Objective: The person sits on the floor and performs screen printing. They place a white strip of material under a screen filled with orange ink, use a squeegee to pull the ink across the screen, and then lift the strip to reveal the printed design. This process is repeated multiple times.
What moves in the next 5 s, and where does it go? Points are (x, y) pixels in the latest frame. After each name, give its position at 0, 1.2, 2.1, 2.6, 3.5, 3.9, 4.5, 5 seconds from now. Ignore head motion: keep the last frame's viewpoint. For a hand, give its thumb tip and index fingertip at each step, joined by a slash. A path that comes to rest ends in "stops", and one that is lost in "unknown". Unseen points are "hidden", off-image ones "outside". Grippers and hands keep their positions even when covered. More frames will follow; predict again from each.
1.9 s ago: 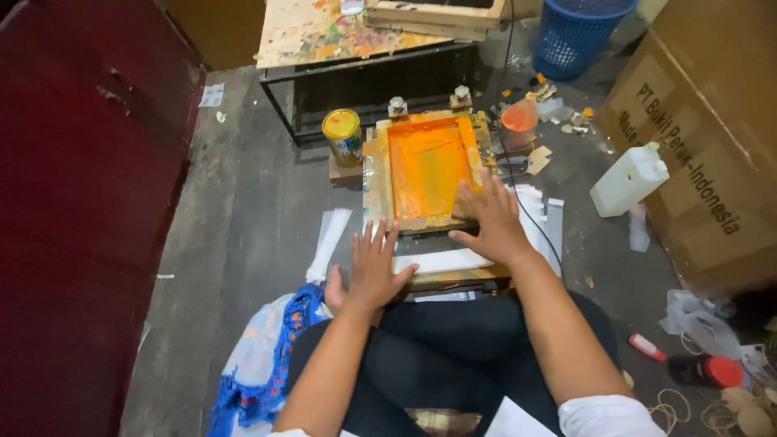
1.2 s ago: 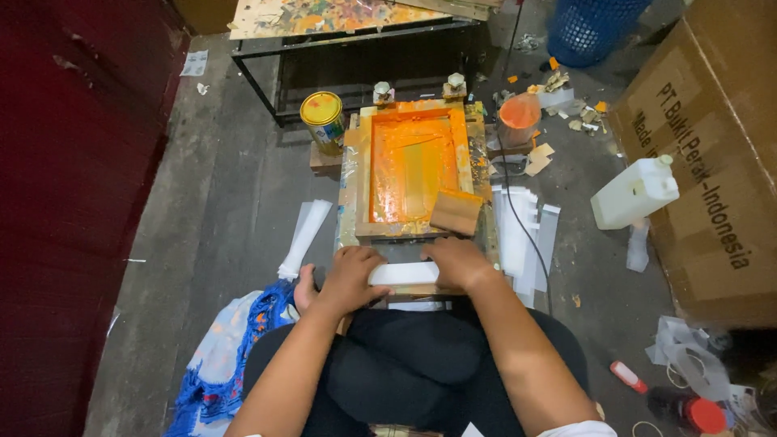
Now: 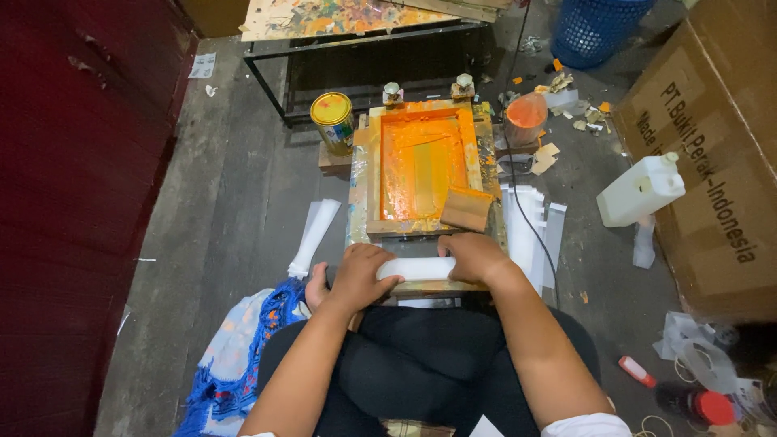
translucent white strip: (415, 268) (405, 213) (444, 237) (409, 222) (389, 221) (367, 246) (380, 234) (398, 217)
left hand: (400, 279)/(397, 257) (356, 220)/(359, 216) (390, 239)/(393, 241) (360, 226)/(363, 225) (356, 221)/(364, 230) (398, 244)/(399, 221) (381, 237)/(377, 219) (352, 224)/(349, 215)
right hand: (453, 277)/(446, 256) (448, 209)/(451, 194) (416, 239)/(415, 252) (435, 215)/(434, 227) (441, 214)/(435, 202) (414, 237)/(409, 222) (431, 226)/(428, 216) (450, 211)/(448, 202)

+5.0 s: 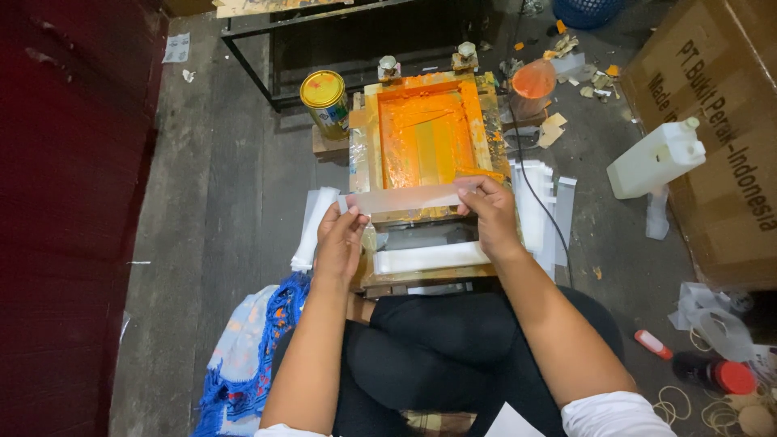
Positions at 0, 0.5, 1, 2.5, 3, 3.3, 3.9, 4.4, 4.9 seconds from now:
translucent white strip: (404, 199) (410, 192) (415, 195) (461, 217) (444, 214) (419, 209) (395, 204) (392, 209) (369, 228)
left hand: (356, 209)/(352, 200) (349, 204)/(344, 198) (347, 211)/(347, 204) (409, 231)/(399, 216) (392, 227)/(386, 211) (367, 217)/(357, 203) (343, 213)/(323, 212) (373, 210)/(365, 192) (410, 229)/(408, 209)
right hand: (460, 189)/(457, 180) (453, 187)/(456, 180) (472, 190)/(467, 182) (421, 225)/(413, 213) (429, 214)/(423, 203) (436, 203)/(434, 193) (448, 195)/(439, 185) (449, 196)/(440, 185) (426, 229)/(421, 214)

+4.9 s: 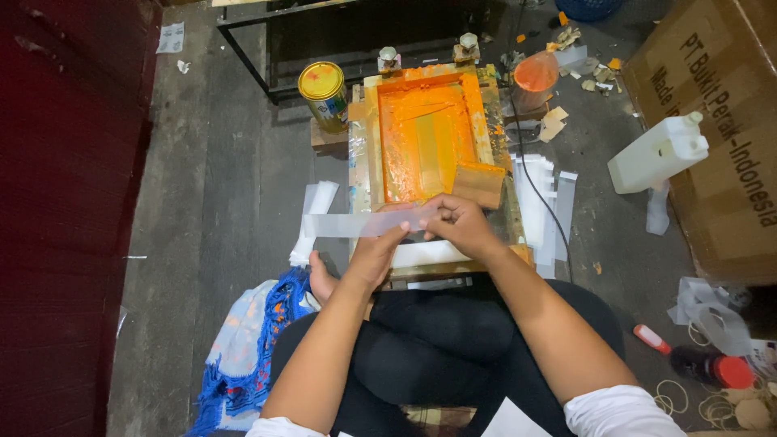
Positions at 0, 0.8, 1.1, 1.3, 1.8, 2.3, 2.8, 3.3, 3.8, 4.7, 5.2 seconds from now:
translucent white strip: (369, 223) (395, 213) (417, 203) (423, 200) (426, 210) (392, 228) (402, 220) (412, 214) (413, 256) (432, 193) (438, 196)
wooden squeegee: (478, 185) (478, 185) (478, 185) (478, 185) (478, 185) (478, 185) (478, 185) (478, 185) (474, 174) (484, 123) (482, 124)
wooden screen frame with orange ink: (429, 140) (429, 140) (429, 140) (429, 140) (429, 140) (429, 140) (429, 140) (429, 140) (431, 135) (428, 114) (428, 114)
left hand: (411, 225)/(408, 204) (391, 218)/(387, 200) (377, 214)/(372, 198) (370, 213)/(365, 201) (371, 232)/(365, 219) (347, 258)/(344, 244) (356, 257)/(357, 245) (401, 272)/(405, 246) (402, 297)/(406, 275) (432, 225)/(416, 212) (460, 249)/(446, 226)
right hand: (426, 225)/(421, 209) (449, 210)/(441, 191) (468, 198)/(460, 180) (472, 193)/(464, 170) (476, 207)/(482, 182) (436, 214)/(439, 206) (445, 204)/(449, 198) (462, 195)/(459, 155) (468, 203)/(464, 163) (468, 158)/(485, 121) (468, 158)/(486, 121)

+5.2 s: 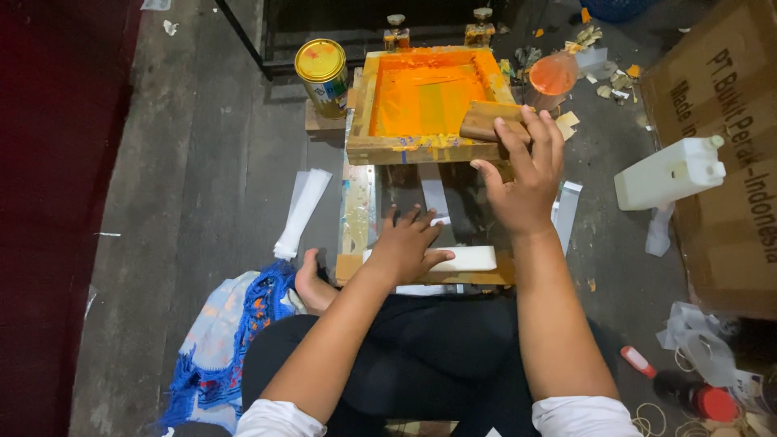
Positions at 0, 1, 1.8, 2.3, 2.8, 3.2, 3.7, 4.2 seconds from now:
translucent white strip: (433, 194) (436, 199) (436, 204) (432, 222) stops
wooden squeegee: (490, 123) (496, 124) (493, 138) (484, 181) (483, 184) (458, 147) (436, 157) (439, 153)
wooden screen frame with orange ink: (431, 104) (436, 106) (437, 112) (437, 132) (436, 141) (431, 135) stops
left hand: (452, 254)/(439, 226) (451, 256)/(441, 227) (441, 234)/(436, 225) (413, 209)/(409, 210) (391, 233)/(386, 201) (395, 222)/(381, 190) stops
right hand: (470, 158)/(495, 120) (471, 159)/(497, 124) (472, 173)/(492, 136) (474, 209)/(472, 166) (475, 214)/(476, 168) (468, 156)/(455, 143) (446, 168)/(432, 149) (458, 163)/(442, 151)

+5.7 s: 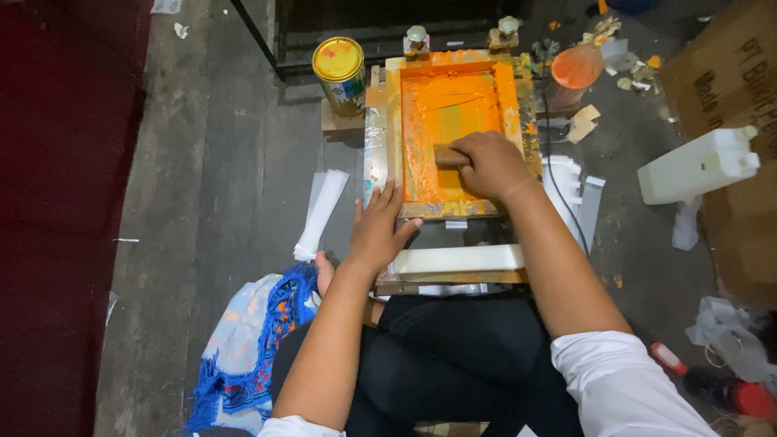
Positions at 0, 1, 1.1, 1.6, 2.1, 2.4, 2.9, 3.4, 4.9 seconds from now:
wooden squeegee: (458, 157) (458, 160) (460, 169) (460, 153) (465, 171) (464, 179) (458, 155) (461, 174) (457, 157)
right hand: (466, 165)/(453, 147) (463, 170)/(451, 152) (466, 180)/(454, 161) (474, 163)/(457, 146) (468, 183)/(456, 159) (476, 191)/(459, 172) (465, 165)/(451, 145) (479, 181)/(462, 172) (468, 168)/(455, 149)

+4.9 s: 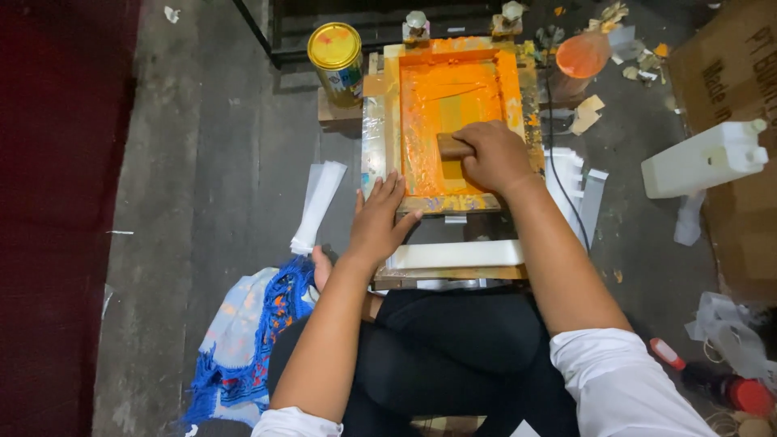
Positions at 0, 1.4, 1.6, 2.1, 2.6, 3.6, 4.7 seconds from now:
wooden squeegee: (460, 146) (462, 172) (462, 149) (465, 157) (464, 142) (467, 146) (456, 146)
right hand: (471, 157)/(458, 137) (474, 178)/(459, 163) (475, 159)/(460, 142) (471, 168)/(459, 152) (474, 154)/(459, 137) (475, 158)/(458, 139) (462, 154)/(447, 136)

